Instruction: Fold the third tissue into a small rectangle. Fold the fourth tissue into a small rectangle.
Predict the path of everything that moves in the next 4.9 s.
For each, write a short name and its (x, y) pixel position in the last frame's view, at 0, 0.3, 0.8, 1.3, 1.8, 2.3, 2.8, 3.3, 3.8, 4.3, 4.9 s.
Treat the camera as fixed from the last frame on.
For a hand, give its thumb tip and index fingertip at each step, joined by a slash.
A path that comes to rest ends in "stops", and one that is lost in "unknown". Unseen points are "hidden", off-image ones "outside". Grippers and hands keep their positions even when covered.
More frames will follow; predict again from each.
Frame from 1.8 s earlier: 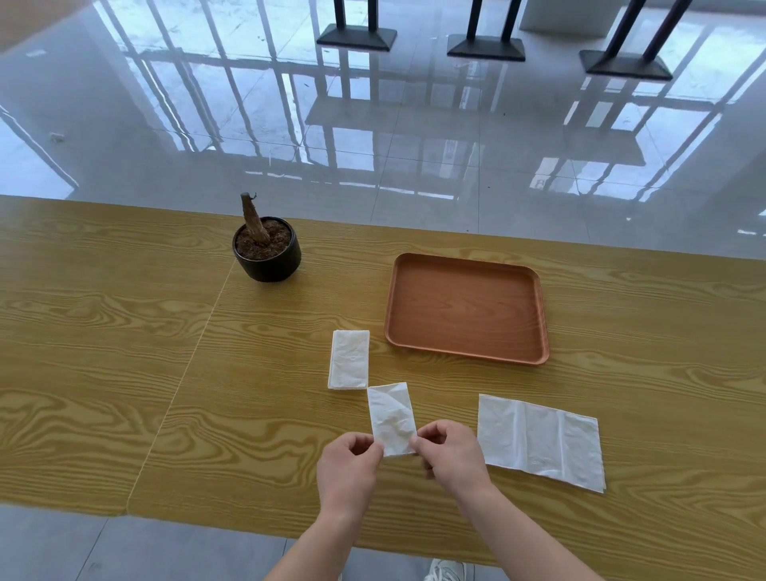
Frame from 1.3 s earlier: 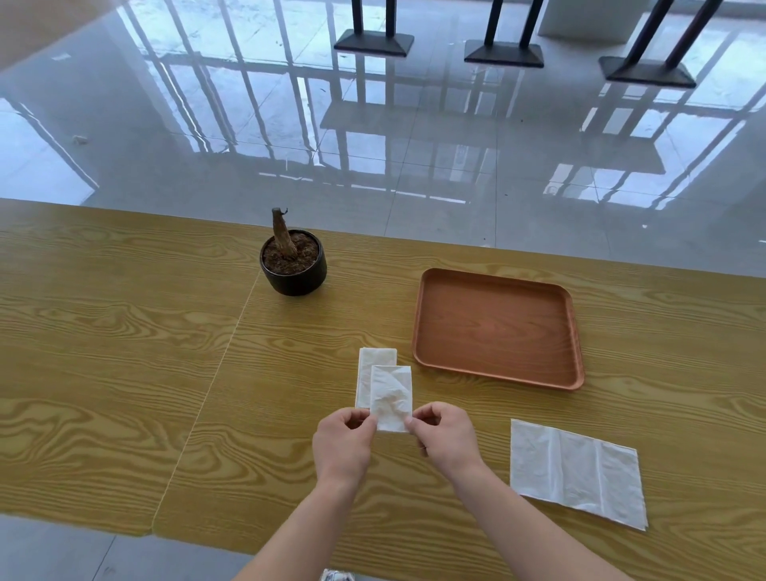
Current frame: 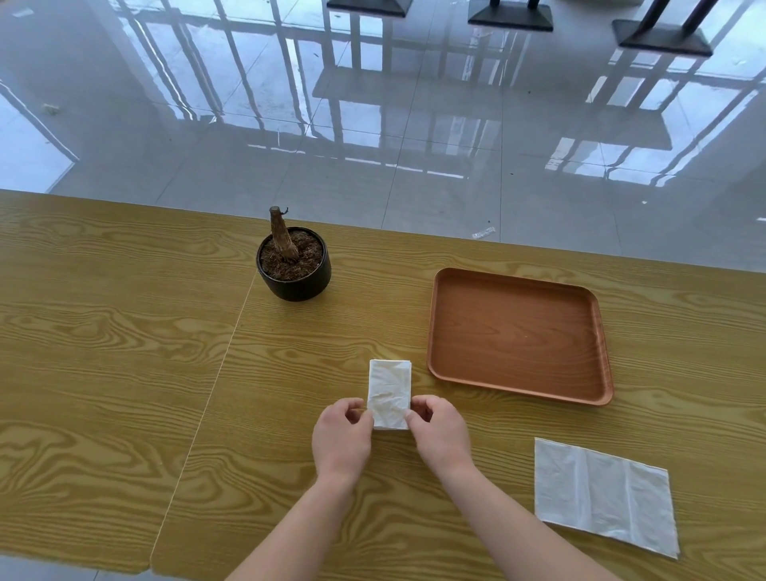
white tissue: (604, 495) (604, 495) (604, 495) (604, 495) (599, 493) (586, 504) (547, 443) (502, 474) (482, 478) (496, 488) (498, 492)
left hand: (368, 411)/(364, 401) (367, 409)/(368, 399) (413, 426)/(410, 406) (534, 485)/(525, 451) (559, 455)/(548, 431) (547, 448)/(551, 453) (499, 441)/(506, 443) (419, 477)/(441, 467) (488, 547)/(484, 549) (480, 579)/(492, 544) (473, 525)/(472, 497)
right hand: (408, 409)/(408, 401) (408, 405)/(406, 397) (465, 422)/(463, 413) (632, 517)/(624, 489) (639, 483)/(639, 451) (624, 486)/(629, 477) (594, 462)/(599, 458) (554, 539)/(552, 536) (558, 551)/(541, 539) (531, 561)/(528, 564) (526, 533)/(522, 531)

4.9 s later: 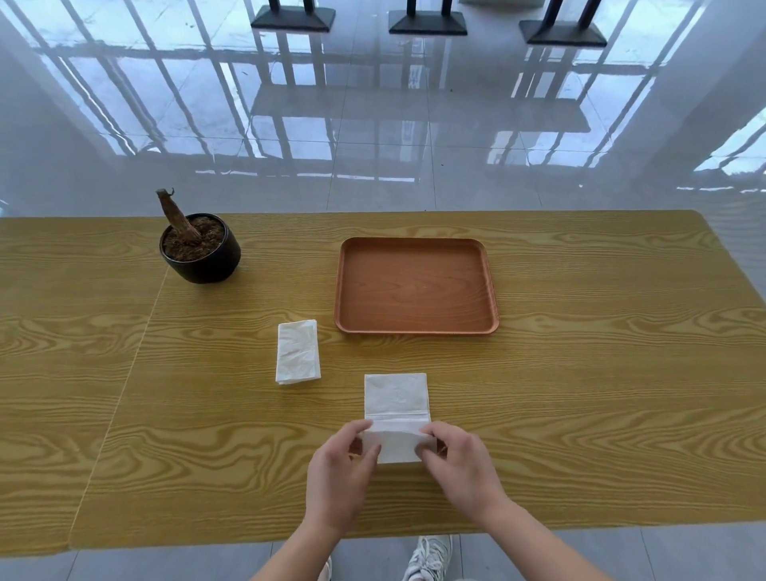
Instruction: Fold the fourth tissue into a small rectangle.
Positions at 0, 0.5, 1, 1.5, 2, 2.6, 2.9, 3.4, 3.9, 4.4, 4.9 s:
white tissue: (397, 417) (397, 416) (398, 416) (399, 416) (400, 417) (400, 415) (399, 417) (401, 428) (395, 431) stops
left hand: (375, 448)/(372, 424) (364, 445)/(366, 424) (380, 458)/(378, 446) (374, 381)/(362, 359) (374, 382)/(369, 371) (371, 384)/(378, 376) (376, 385)/(377, 381) (371, 408)/(377, 419) (373, 433)/(376, 430) (373, 450)/(375, 454) (403, 473)/(387, 422)
right hand: (420, 445)/(416, 444) (428, 440)/(422, 409) (422, 446)/(421, 444) (422, 374)/(425, 363) (423, 378)/(428, 380) (421, 377)/(419, 362) (419, 376)/(421, 378) (420, 402)/(421, 403) (434, 434)/(420, 427) (422, 441)/(421, 444) (400, 465)/(403, 416)

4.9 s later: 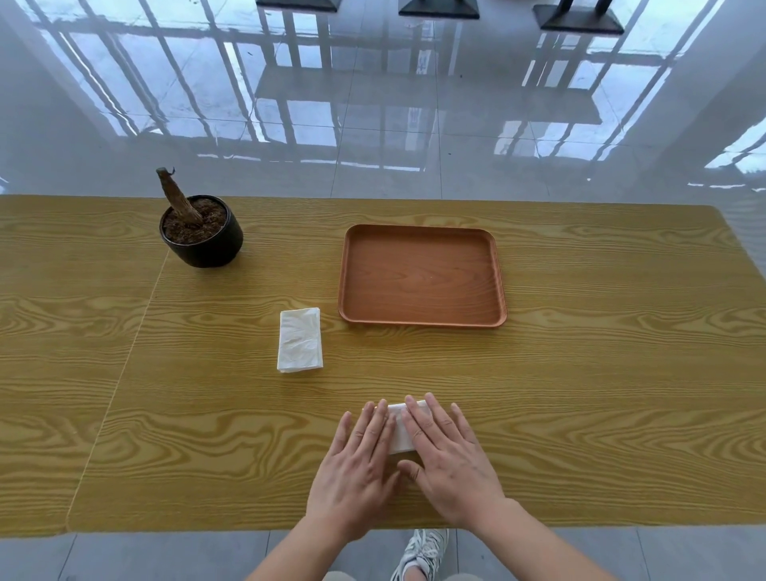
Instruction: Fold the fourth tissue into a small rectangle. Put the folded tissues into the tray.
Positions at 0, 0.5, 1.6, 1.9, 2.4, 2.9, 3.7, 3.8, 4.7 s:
white tissue: (401, 426) (397, 430) (400, 432) (399, 432) (396, 420) (380, 379) (303, 352) (298, 344) (298, 337)
left hand: (405, 466)/(390, 414) (403, 473)/(385, 416) (396, 504)/(387, 447) (391, 503)/(384, 448) (361, 471)/(366, 453) (377, 410)/(376, 410) (285, 371)/(286, 375) (283, 364)/(283, 367) (283, 355)/(280, 356)
right hand: (402, 458)/(406, 409) (397, 466)/(403, 408) (420, 422)/(419, 393) (420, 422)/(421, 415) (418, 430)/(415, 417) (388, 404)/(394, 397) (311, 333)/(316, 340) (309, 326)/(314, 332) (308, 318)/(317, 318)

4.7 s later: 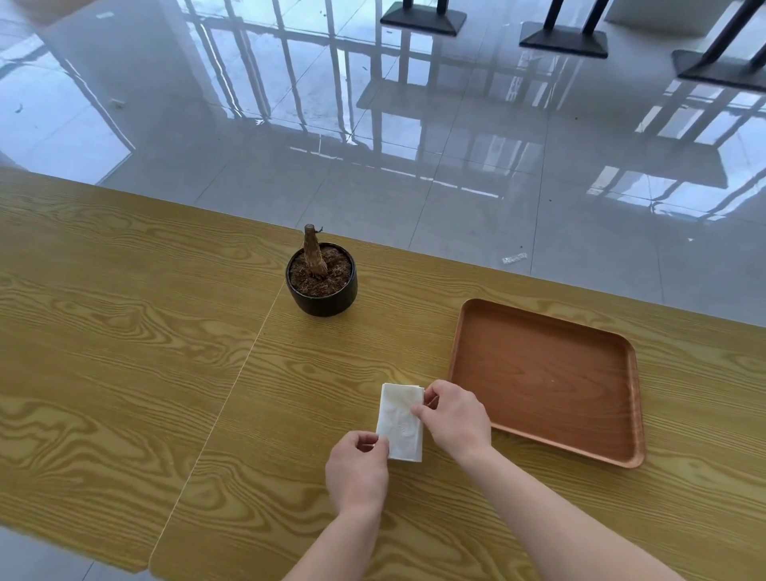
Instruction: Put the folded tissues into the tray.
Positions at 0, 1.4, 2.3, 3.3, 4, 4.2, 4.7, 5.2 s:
white tissue: (401, 422) (386, 434) (391, 437) (417, 426) (466, 394) (482, 373) (506, 329) (498, 321)
stack of folded white tissues: (400, 422) (386, 434) (391, 436) (417, 425) (465, 394) (480, 373) (503, 331) (495, 323)
left hand: (383, 438)/(381, 440) (374, 455)/(369, 453) (374, 449)/(369, 449) (391, 436)/(389, 430) (441, 395)/(432, 386) (458, 374)/(444, 369) (484, 331)/(482, 332) (476, 321)/(474, 323)
right hand: (414, 402)/(423, 402) (415, 411)/(420, 413) (415, 428)/(425, 431) (447, 444)/(455, 448) (498, 412)/(504, 419) (512, 389)/(518, 393) (530, 342)/(536, 346) (524, 330)/(527, 335)

